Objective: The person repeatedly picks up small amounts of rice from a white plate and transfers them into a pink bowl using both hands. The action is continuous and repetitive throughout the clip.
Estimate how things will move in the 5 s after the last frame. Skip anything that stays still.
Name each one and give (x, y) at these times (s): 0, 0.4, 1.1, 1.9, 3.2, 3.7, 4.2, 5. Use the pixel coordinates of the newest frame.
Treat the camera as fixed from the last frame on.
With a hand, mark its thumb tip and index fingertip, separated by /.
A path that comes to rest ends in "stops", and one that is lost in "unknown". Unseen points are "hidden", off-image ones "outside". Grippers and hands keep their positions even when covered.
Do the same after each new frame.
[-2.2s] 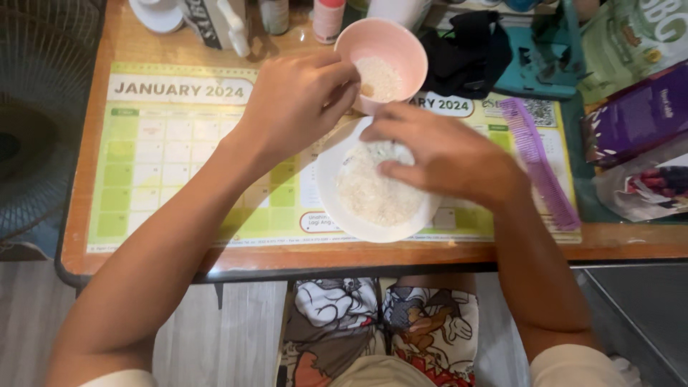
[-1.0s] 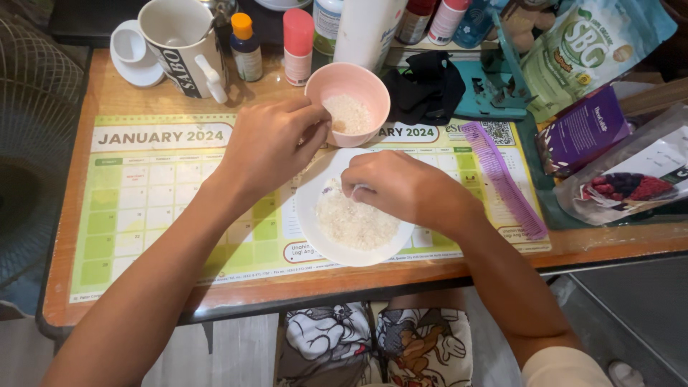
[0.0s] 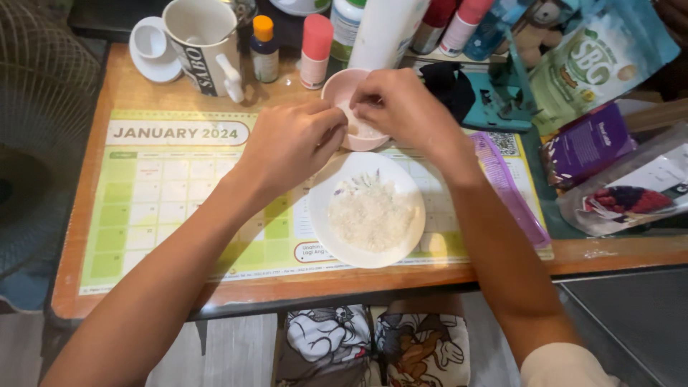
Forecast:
white rice grains: (354, 109) (364, 103) (360, 108) (362, 107) (364, 106) (359, 109) (359, 106) (365, 213)
right hand: (357, 111)/(356, 101) (367, 107)/(358, 95) (359, 109)/(360, 100) (365, 108)/(357, 100) (369, 104)/(358, 102) (362, 107)/(354, 97) (361, 104)/(354, 98) (401, 194)/(397, 164)

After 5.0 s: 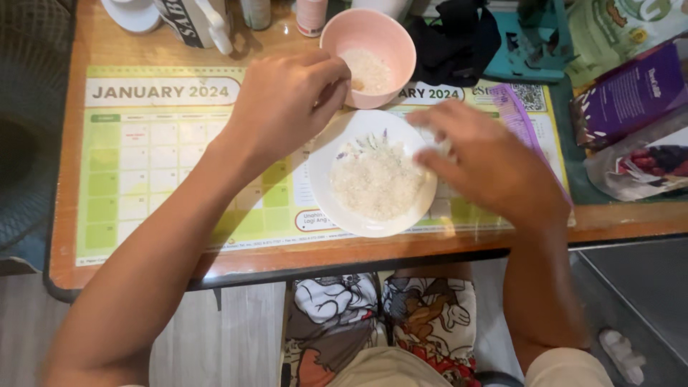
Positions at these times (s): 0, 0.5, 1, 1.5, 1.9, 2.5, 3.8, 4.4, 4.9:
white rice grains: (374, 183) (374, 183) (376, 166) (382, 159) (386, 83) (367, 43) (366, 50) (364, 46) (368, 187)
right hand: (413, 159)/(410, 124) (383, 185)/(394, 141) (376, 167)/(375, 160) (383, 161)/(386, 154) (395, 87)/(385, 78) (373, 51)/(363, 33) (367, 54)/(368, 39) (372, 50)/(365, 38) (400, 121)/(390, 92)

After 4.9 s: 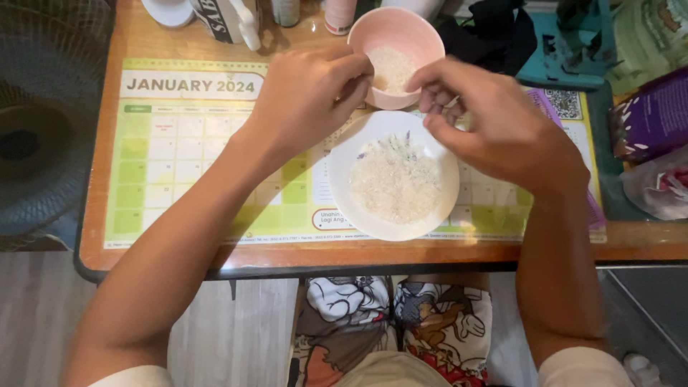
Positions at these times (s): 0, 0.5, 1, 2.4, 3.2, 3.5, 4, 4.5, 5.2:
white rice grains: (393, 183) (393, 183) (392, 159) (392, 40) (403, 41) (400, 46) (403, 51) (390, 45) (396, 45)
right hand: (426, 117)/(418, 87) (395, 181)/(377, 141) (393, 169)/(391, 161) (399, 50)/(397, 38) (404, 46)/(398, 32) (402, 54)/(399, 41) (413, 57)/(393, 44) (391, 48)/(392, 36) (403, 51)/(398, 37)

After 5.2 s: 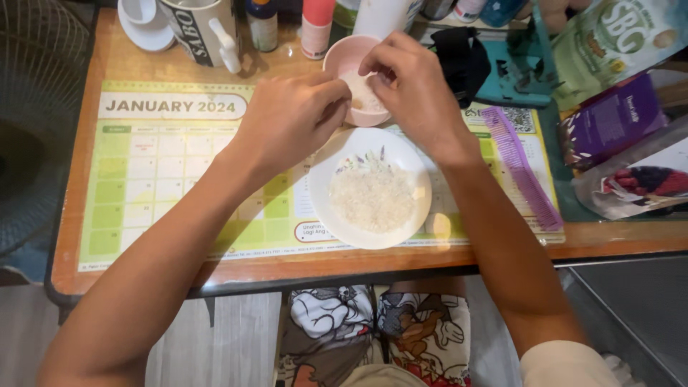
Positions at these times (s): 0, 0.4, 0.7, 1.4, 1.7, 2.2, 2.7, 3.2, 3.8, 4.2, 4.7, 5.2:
white rice grains: (364, 76) (367, 74) (362, 76) (362, 200) (362, 200) (362, 200) (347, 183) (365, 164) (365, 72) (359, 78) (355, 84) (361, 79)
left hand: (344, 106)/(339, 105) (342, 106)/(339, 105) (342, 107)/(339, 105) (339, 114)/(334, 109) (337, 110)/(334, 106) (337, 109)/(334, 107) (337, 110)/(332, 107) (340, 101)/(340, 91) (338, 104)/(335, 100) (340, 106)/(339, 101) stops
right hand: (372, 81)/(366, 69) (374, 77)/(366, 67) (365, 76)/(358, 66) (375, 164)/(352, 148) (360, 191)/(339, 153) (359, 193)/(340, 176) (352, 189)/(348, 181) (370, 171)/(366, 163) (371, 77)/(363, 63) (361, 82)/(362, 73) (360, 87)/(357, 77) (367, 83)/(363, 77)

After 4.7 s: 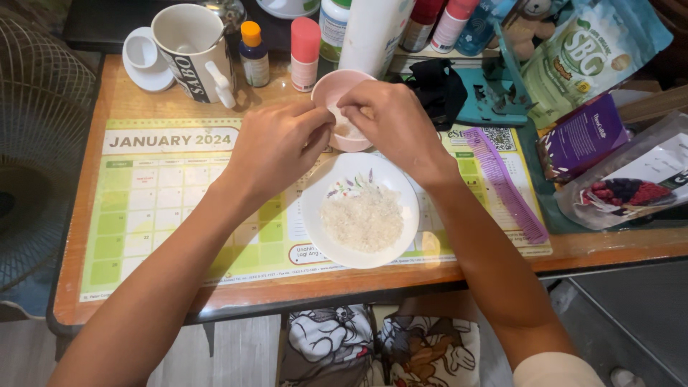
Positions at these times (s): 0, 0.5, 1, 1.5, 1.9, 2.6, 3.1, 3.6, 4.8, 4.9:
white rice grains: (341, 109) (346, 105) (351, 105) (352, 103) (361, 214) (365, 203) (362, 196) (357, 111) (349, 104) (348, 103)
right hand: (346, 111)/(343, 102) (352, 107)/(348, 102) (359, 107)/(347, 100) (355, 103)/(348, 94) (391, 199)/(375, 173) (370, 208)/(364, 196) (364, 199)/(366, 193) (364, 112)/(362, 101) (354, 107)/(345, 99) (354, 107)/(348, 97)

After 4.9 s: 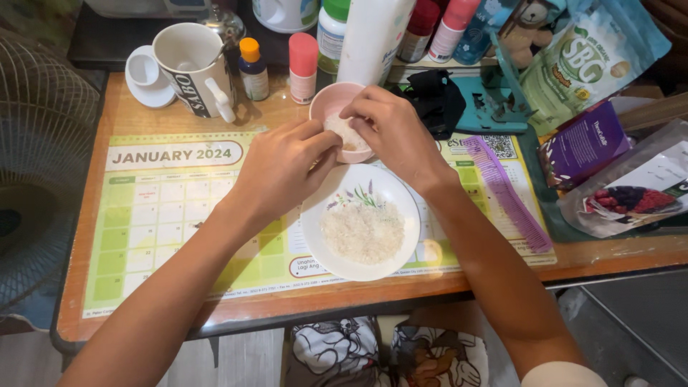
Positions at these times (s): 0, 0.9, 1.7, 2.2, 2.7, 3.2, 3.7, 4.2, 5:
white rice grains: (346, 119) (343, 124) (350, 121) (351, 124) (343, 123) (359, 233) (359, 233) (351, 215) (362, 198)
right hand: (352, 123)/(346, 114) (350, 129)/(349, 117) (355, 121)/(347, 112) (356, 123)/(346, 115) (348, 125)/(343, 114) (362, 130)/(359, 125) (350, 208)/(342, 193) (356, 219)/(353, 216) (371, 202)/(365, 196)

